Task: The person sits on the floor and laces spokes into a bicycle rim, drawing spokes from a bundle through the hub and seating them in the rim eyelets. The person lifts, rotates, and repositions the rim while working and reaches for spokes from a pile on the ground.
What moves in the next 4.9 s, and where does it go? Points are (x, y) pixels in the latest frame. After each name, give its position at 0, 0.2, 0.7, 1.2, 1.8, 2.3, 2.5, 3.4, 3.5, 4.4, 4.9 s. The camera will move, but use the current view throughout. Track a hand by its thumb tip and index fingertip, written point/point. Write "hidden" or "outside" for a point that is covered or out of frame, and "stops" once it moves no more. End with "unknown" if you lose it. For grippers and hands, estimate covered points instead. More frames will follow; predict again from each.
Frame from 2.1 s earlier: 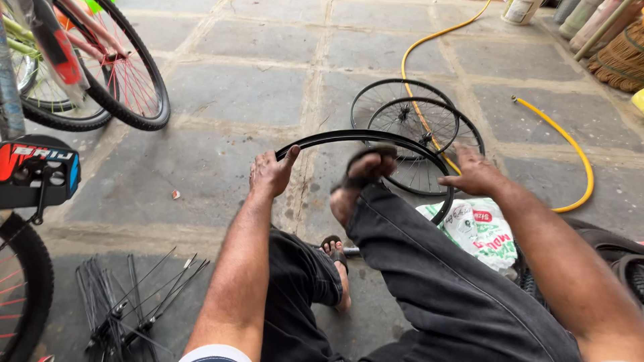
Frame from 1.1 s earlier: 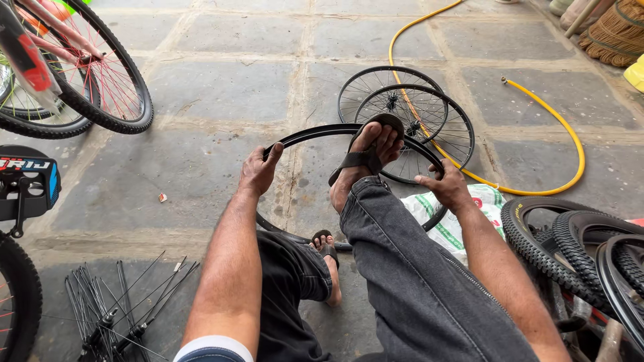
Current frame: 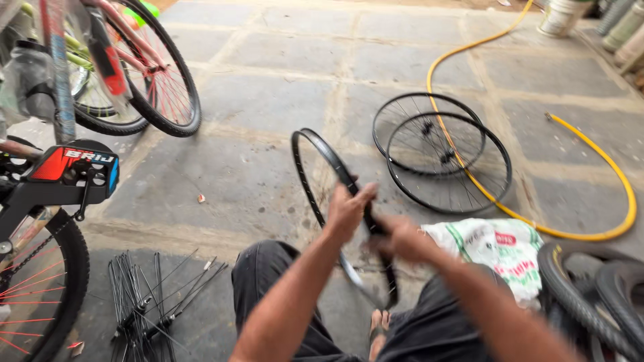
bare black bicycle rim: (344, 216) (337, 215) (348, 203) (352, 206) (351, 212) (351, 210) (351, 207) (344, 208) (345, 210) (346, 200) (360, 201)
left hand: (374, 178)/(363, 171) (353, 181)/(347, 180) (367, 224)/(363, 221) (367, 231)/(363, 227) (368, 229)/(363, 222) (366, 230)/(361, 222) (367, 233)/(362, 225) (358, 227)/(355, 225) (347, 220)/(355, 221) (369, 284)/(370, 273) (355, 293)/(358, 293)
right hand: (363, 245)/(365, 221) (340, 329)/(330, 300) (343, 302)/(350, 292) (345, 308)/(350, 298) (333, 327)/(338, 315) (329, 319)/(334, 310) (349, 297)/(350, 297) (330, 315)/(338, 308) (331, 316)/(337, 307) (348, 238)/(354, 230) (349, 269)/(360, 265)

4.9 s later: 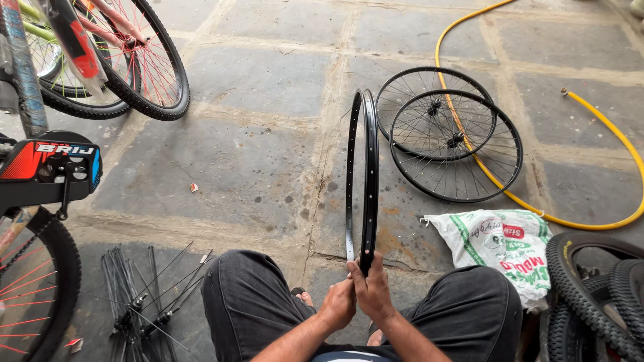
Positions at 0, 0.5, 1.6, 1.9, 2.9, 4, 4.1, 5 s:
bare black bicycle rim: (362, 191) (356, 190) (351, 205) (348, 202) (354, 203) (348, 199) (348, 200) (352, 207)
left hand: (357, 286)/(360, 286) (357, 287)/(360, 285) (370, 248)/(372, 235) (366, 239)/(366, 227) (368, 240)/(366, 223) (368, 238)/(366, 223) (367, 237)/(367, 224) (357, 235)/(370, 235)
right hand: (350, 263)/(361, 258) (347, 263)/(358, 256) (360, 290)/(359, 287) (345, 313)/(347, 299) (339, 313)/(347, 307) (350, 304)/(356, 300) (352, 298)/(355, 296) (341, 316)/(342, 303)

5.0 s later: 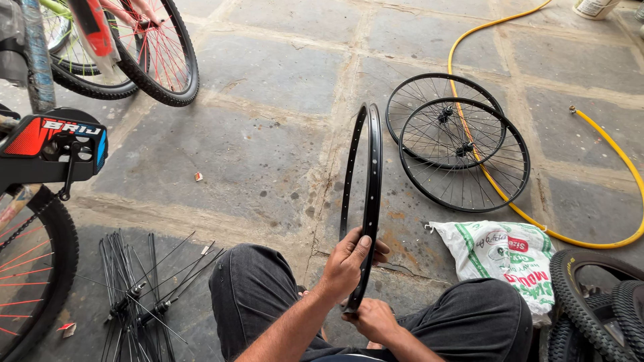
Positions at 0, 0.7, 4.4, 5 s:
bare black bicycle rim: (360, 209) (363, 204) (355, 231) (355, 231)
black hub with loose spokes: (124, 302) (124, 302) hidden (318, 116)
left hand: (367, 238)/(379, 238) (368, 257)/(374, 257) unknown
right hand: (340, 318)/(342, 304) (347, 306)/(346, 306) (415, 257)/(419, 241) (420, 242)/(427, 220)

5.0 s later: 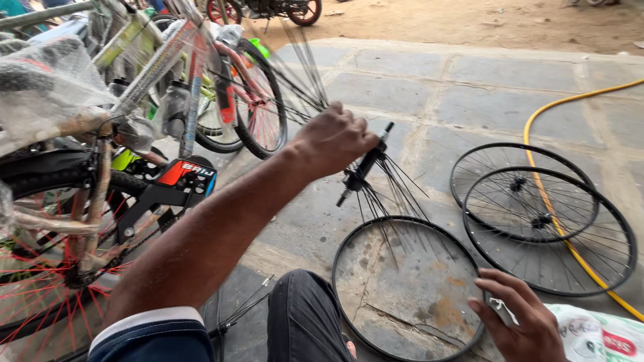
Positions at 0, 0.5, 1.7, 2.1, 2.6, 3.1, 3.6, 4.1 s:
black hub with loose spokes: (365, 165) (430, 224) (414, 226) (424, 250) (422, 306) (424, 263) (410, 239) (361, 310)
left hand: (353, 144)/(363, 136) (417, 204)/(414, 185) (382, 203)/(390, 199) (416, 262)/(424, 227) (462, 290)/(456, 257) (465, 205)/(452, 208) (423, 166)/(417, 175) (354, 265)/(353, 269)
right hand: (472, 304)/(479, 281) (411, 256)/(425, 201) (408, 271)/(412, 266) (517, 241)/(515, 246) (461, 251)/(468, 252) (431, 306)/(460, 234) (387, 307)/(383, 303) outside

